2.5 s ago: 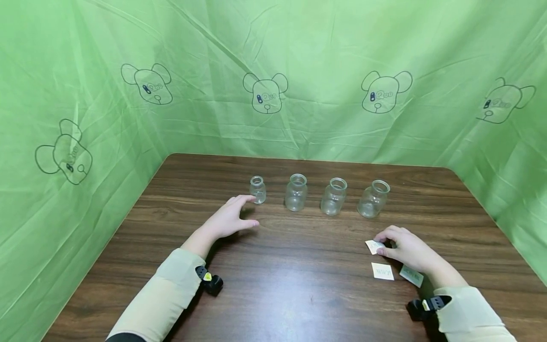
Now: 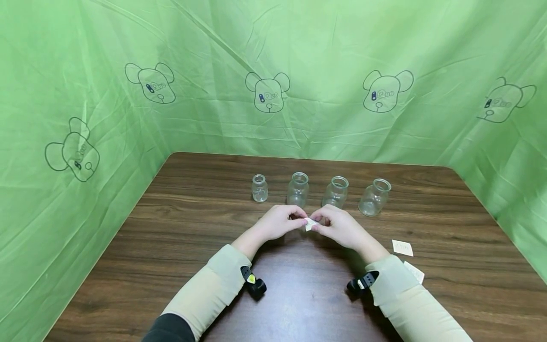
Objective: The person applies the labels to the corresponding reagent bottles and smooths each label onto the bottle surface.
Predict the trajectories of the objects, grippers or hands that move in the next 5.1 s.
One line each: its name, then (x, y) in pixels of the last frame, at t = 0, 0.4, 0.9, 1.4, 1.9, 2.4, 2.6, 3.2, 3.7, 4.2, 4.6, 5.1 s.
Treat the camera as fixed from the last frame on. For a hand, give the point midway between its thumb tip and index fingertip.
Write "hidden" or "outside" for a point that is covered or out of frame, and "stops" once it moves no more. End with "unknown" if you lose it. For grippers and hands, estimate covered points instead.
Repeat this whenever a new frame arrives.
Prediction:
white adhesive label: (310, 224) (309, 225) (306, 224) (307, 223) (307, 223) (308, 223) (309, 221) (314, 222) (318, 223) (325, 222) stops
label backing paper: hidden hidden hidden hidden hidden hidden hidden (303, 222) (292, 221) (273, 220) (257, 220) (243, 223)
left hand: (306, 222) (302, 221) (300, 224) (304, 223) (304, 222) (303, 222) (301, 222) (294, 221) (282, 222) (264, 221) (248, 221) (230, 223)
right hand: (310, 225) (310, 226) (308, 225) (306, 224) (306, 223) (312, 224) (314, 224) (322, 224) (329, 225) (337, 225) stops

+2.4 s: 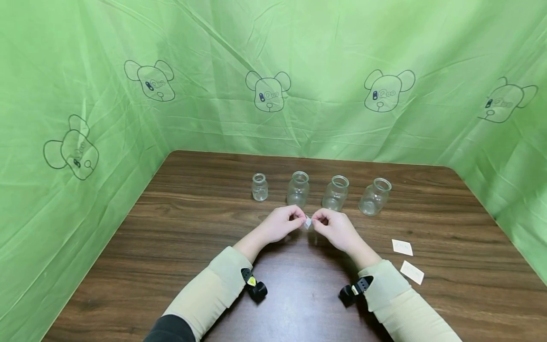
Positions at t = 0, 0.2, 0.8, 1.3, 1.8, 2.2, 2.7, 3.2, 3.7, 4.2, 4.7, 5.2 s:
white adhesive label: (309, 222) (309, 220) (314, 222) (318, 223) (326, 222) (329, 221) (330, 221) (330, 220) (328, 218) (321, 213) (309, 207) (296, 205)
label backing paper: hidden hidden (304, 222) (292, 221) (274, 220) (257, 219) (243, 223) (229, 222) stops
left hand: (303, 222) (301, 221) (295, 221) (282, 221) (264, 221) (248, 220) (230, 222) (218, 220) (218, 217) (233, 208) (257, 203) (284, 210)
right hand: (312, 223) (315, 223) (323, 223) (329, 224) (338, 224) (340, 224) (341, 224) (342, 223) (341, 221) (333, 215) (321, 209) (306, 207)

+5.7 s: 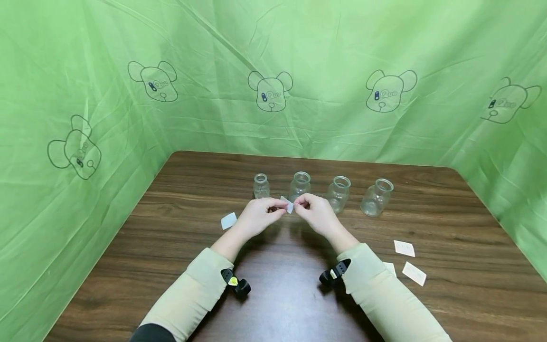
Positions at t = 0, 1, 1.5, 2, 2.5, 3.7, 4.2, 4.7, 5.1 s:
white adhesive label: (288, 206) (271, 206) (266, 203) (262, 200) (260, 198) stops
left hand: (286, 209) (265, 203) (259, 201) (253, 198) (252, 196) (253, 194) (252, 193) (255, 185) (255, 186)
right hand: (294, 207) (278, 205) (272, 203) (267, 200) (266, 198) (267, 195) (266, 193) (263, 185) (263, 185)

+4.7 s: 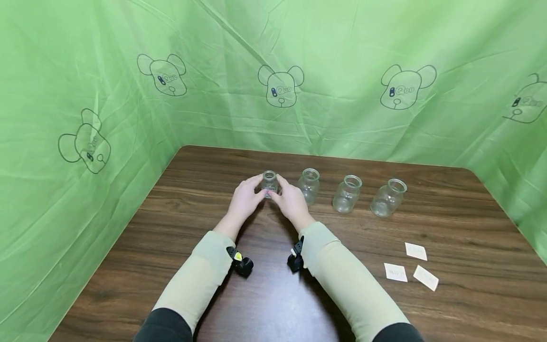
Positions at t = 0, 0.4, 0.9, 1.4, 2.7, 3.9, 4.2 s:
right hand: (271, 183) (272, 183) (273, 183) (270, 190) (272, 186) (293, 197) (311, 202)

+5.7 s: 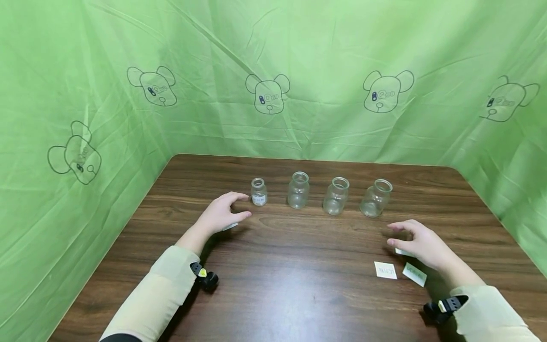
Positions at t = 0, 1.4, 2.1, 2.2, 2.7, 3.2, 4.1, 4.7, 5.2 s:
white adhesive label: (403, 251) (394, 238) (369, 224) (364, 223) (336, 216) (322, 215) (304, 214) hidden hidden
left hand: (247, 207) (253, 211) (263, 210) (265, 209) (280, 210) (294, 215) (298, 219) stops
right hand: (390, 235) (393, 240) (369, 225) (364, 224) (335, 218) (321, 216) (304, 218) stops

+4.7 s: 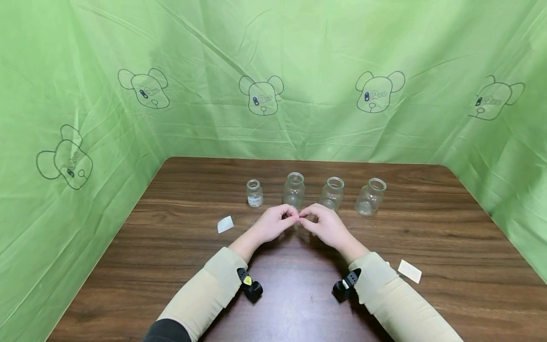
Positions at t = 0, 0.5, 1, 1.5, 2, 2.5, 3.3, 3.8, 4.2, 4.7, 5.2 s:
label backing paper: hidden hidden hidden (294, 217) (288, 215) (278, 216) (253, 222) (240, 223) (231, 228) (228, 232) (227, 233)
left hand: (297, 220) (297, 220) (295, 221) (286, 219) (277, 218) (269, 220) (243, 226) (230, 227) (219, 231) (213, 232) (218, 225)
right hand: (298, 220) (298, 220) (300, 221) (305, 219) (310, 218) (316, 218) stops

